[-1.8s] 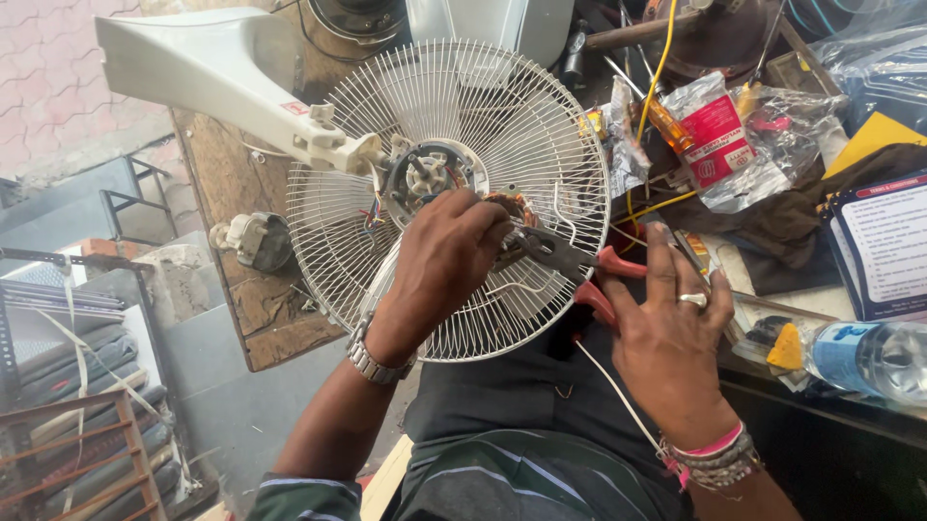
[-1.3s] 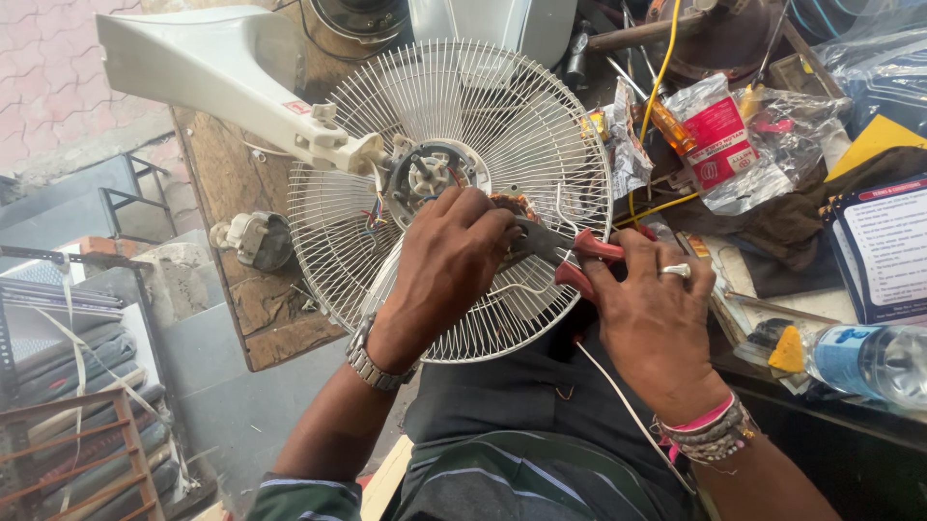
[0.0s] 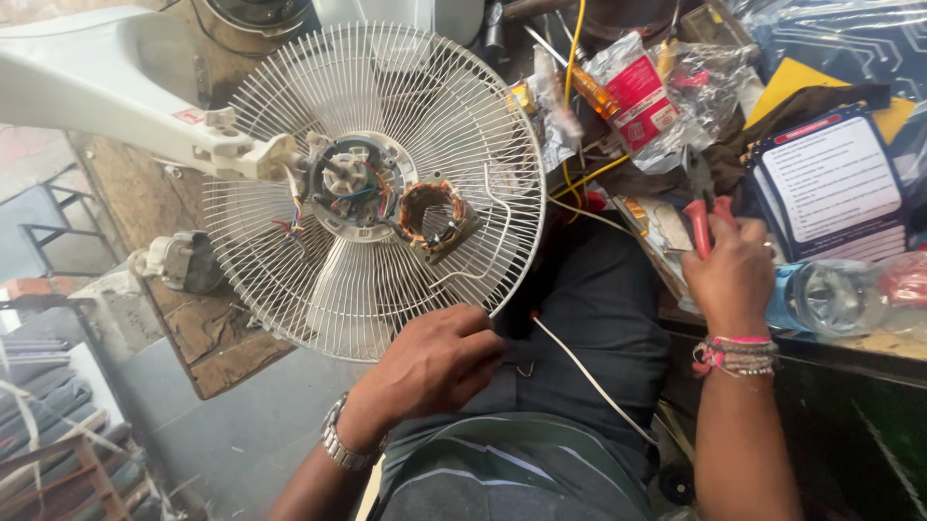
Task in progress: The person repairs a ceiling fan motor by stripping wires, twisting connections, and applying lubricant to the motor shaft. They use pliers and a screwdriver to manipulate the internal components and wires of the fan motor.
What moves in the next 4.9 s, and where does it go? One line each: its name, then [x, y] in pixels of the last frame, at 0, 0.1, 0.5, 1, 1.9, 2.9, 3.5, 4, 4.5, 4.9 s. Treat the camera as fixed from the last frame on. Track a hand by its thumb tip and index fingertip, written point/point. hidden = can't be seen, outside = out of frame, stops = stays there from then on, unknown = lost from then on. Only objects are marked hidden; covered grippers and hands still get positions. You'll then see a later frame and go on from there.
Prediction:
red-handled pliers: [708, 211] [707, 194] [690, 211] stops
copper-wound motor stator: [436, 219] [436, 219] [436, 219] [425, 226] [426, 218] [466, 284] [472, 275] [461, 280] [468, 297] [470, 301]
left hand: [493, 370]/[493, 353] [489, 365]/[487, 350] [426, 276]/[380, 228] [439, 261]/[375, 184] [384, 241]/[385, 238] [388, 254]/[451, 253] [419, 267]/[451, 253] [409, 268]/[437, 256] [447, 310]/[414, 242] [460, 329]/[439, 242]
right hand: [692, 252]/[708, 220] [696, 243]/[708, 211] [588, 299]/[591, 277] [526, 341]/[520, 324] [501, 316]/[510, 279] [466, 333]/[468, 215] [461, 326]/[490, 224] [463, 358]/[475, 222] [469, 347]/[472, 240] [472, 351]/[467, 252]

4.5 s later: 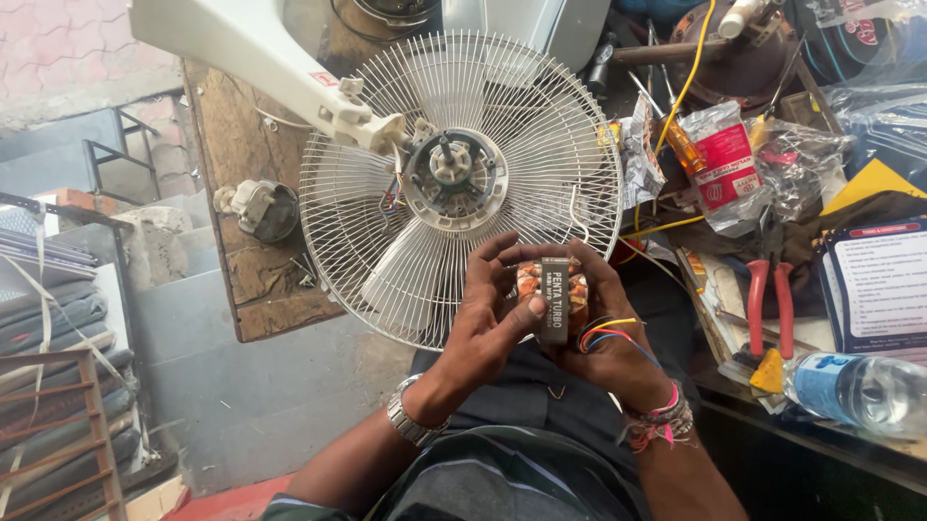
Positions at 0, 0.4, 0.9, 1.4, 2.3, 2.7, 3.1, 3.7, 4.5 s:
copper-wound motor stator: [552, 298] [554, 302] [586, 301] [572, 293] [540, 236] [538, 241] [540, 239] [542, 239] [557, 252]
left hand: [541, 303]/[515, 234] [551, 323]/[538, 240] [583, 349]/[573, 251] [573, 332]/[551, 248] [559, 272]/[512, 204] [562, 274]/[517, 210] [561, 274]/[513, 210] [562, 275]/[513, 212] [568, 293]/[513, 218]
right hand: [541, 345]/[576, 245] [546, 349]/[570, 254] [639, 334]/[581, 253] [597, 321]/[552, 247] [570, 224]/[559, 189] [567, 224]/[556, 191] [567, 222]/[556, 189] [567, 224]/[556, 190] [570, 292]/[584, 203]

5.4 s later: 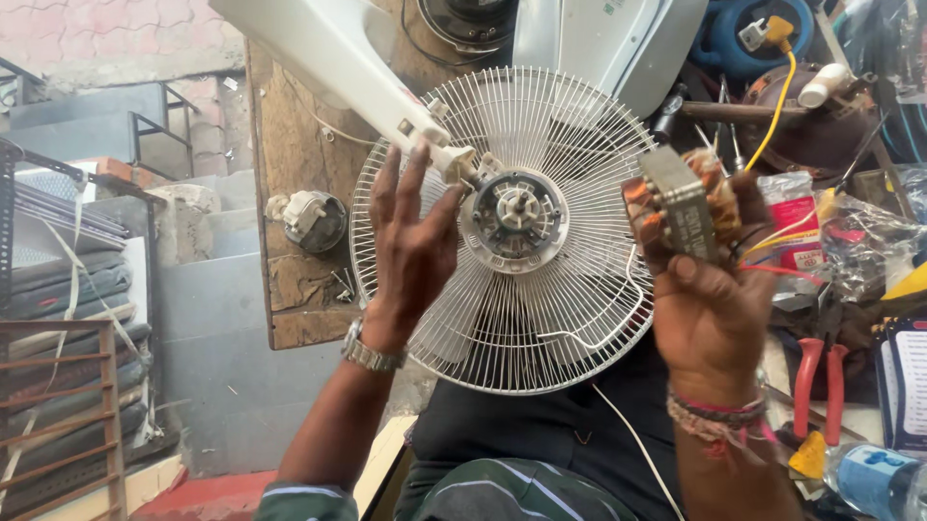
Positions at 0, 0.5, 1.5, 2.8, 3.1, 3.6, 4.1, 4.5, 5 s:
copper-wound motor stator: [684, 207] [633, 258] [622, 251] [645, 201] [642, 198] [641, 212] [631, 209] stops
motor rotor with shaft: [517, 208] [513, 215] [516, 211] [512, 205] [517, 198] stops
left hand: [461, 202]/[464, 174] [533, 241]/[506, 160] [508, 239]/[481, 148] [519, 236]/[513, 160] [533, 227]/[508, 158] [527, 219]/[500, 143] stops
right hand: [681, 265]/[734, 182] [625, 295]/[673, 235] [613, 290]/[672, 228] [631, 235]/[703, 186] [620, 236]/[700, 185] [603, 248]/[698, 196] [737, 285]/[784, 240] [801, 264]/[828, 249] [690, 311]/[702, 301]

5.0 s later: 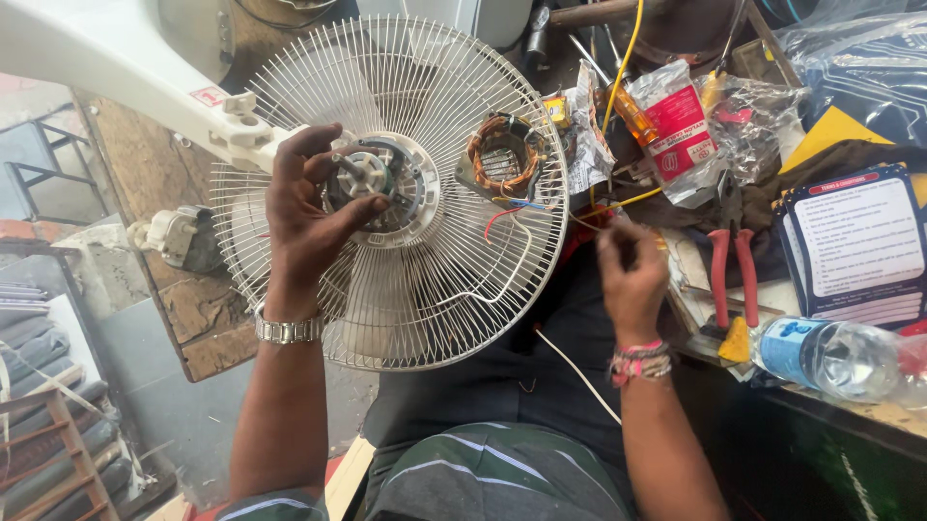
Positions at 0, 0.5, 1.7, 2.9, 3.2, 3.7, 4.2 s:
red and white plastic packet: [679, 133] [679, 133] [723, 82] [813, 200] stops
light grey plastic fan base: [449, 14] [449, 14] [449, 14] [449, 14] [449, 14] [449, 14] outside
left hand: [384, 195]/[336, 127] [388, 199]/[338, 129] [383, 199]/[332, 126] [382, 199]/[330, 131] [378, 200]/[328, 131] [376, 204]/[322, 133] [379, 221]/[324, 141]
right hand: [605, 240]/[614, 227] [559, 274]/[560, 262] [749, 111]/[768, 82] [678, 216]/[688, 198] [589, 263]/[598, 248] outside [472, 3]/outside

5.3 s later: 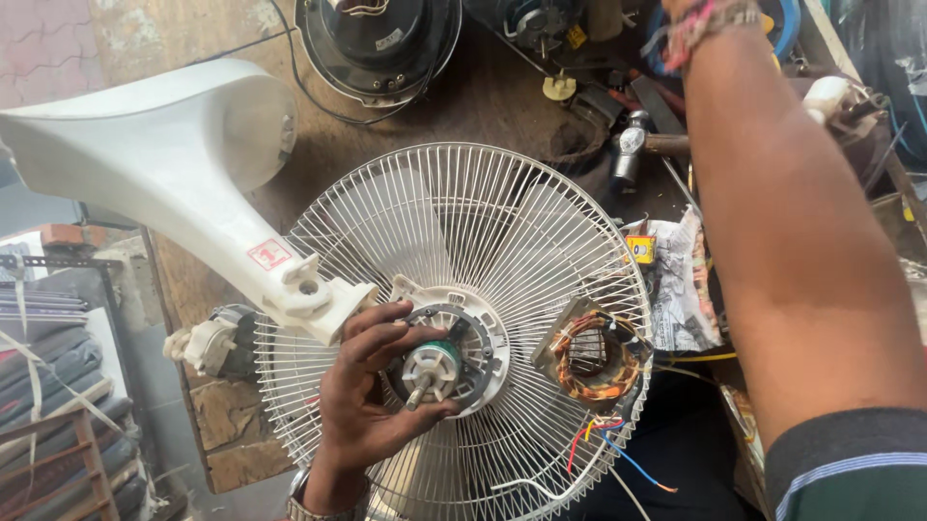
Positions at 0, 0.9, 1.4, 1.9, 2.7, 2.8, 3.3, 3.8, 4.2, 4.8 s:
motor rotor with shaft: [430, 370] [417, 359] [419, 362] [411, 388] [406, 400] stops
oil bottle with red cap: hidden [646, 81] outside [493, 520] [472, 504] [472, 500] [468, 520] outside outside outside
left hand: [451, 410]/[402, 322] [438, 400]/[412, 326] [436, 402]/[414, 328] [424, 425]/[403, 350] [424, 436]/[398, 365] stops
right hand: [631, 8]/outside [641, 95]/[677, 60] outside/[664, 515] outside/[511, 514] [469, 514]/[482, 491] [472, 508]/[484, 488] outside/[474, 511] [456, 519]/outside outside [470, 520]/outside

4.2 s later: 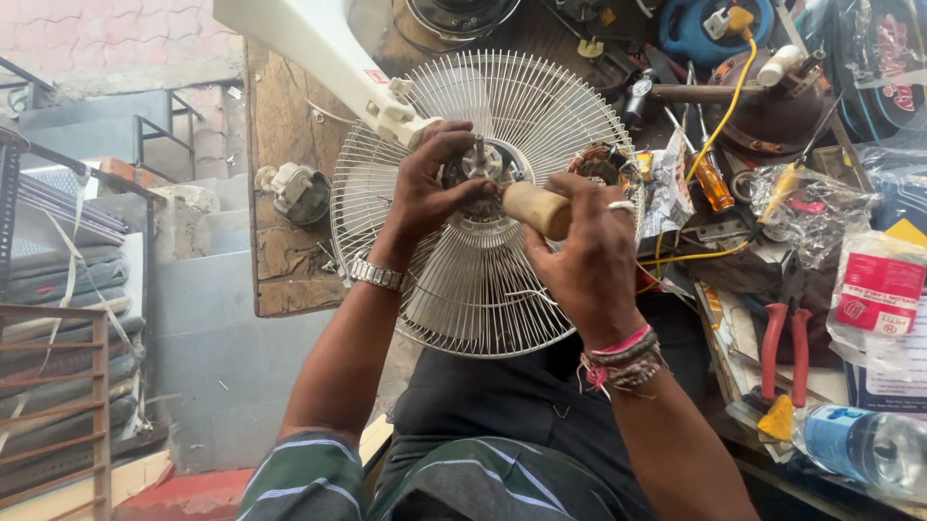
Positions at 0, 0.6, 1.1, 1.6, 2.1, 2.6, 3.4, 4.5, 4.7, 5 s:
oil bottle with red cap: [536, 208] [534, 206] [661, 255] [616, 274] [610, 273] [605, 277] [605, 277] [585, 265] [567, 242] [559, 220]
left hand: [491, 186]/[478, 142] [491, 188]/[476, 144] [490, 192]/[477, 148] [486, 191]/[481, 134] [506, 191]/[482, 150] [495, 195]/[486, 147] [492, 200]/[474, 117] [493, 182]/[463, 129] stops
right hand: [525, 229]/[556, 177] [523, 226]/[552, 177] [671, 273]/[702, 247] [650, 288]/[630, 261] [644, 288]/[621, 262] [639, 289]/[620, 265] [640, 289]/[619, 265] [579, 284]/[621, 256] [550, 257]/[597, 230] [539, 234]/[579, 201]

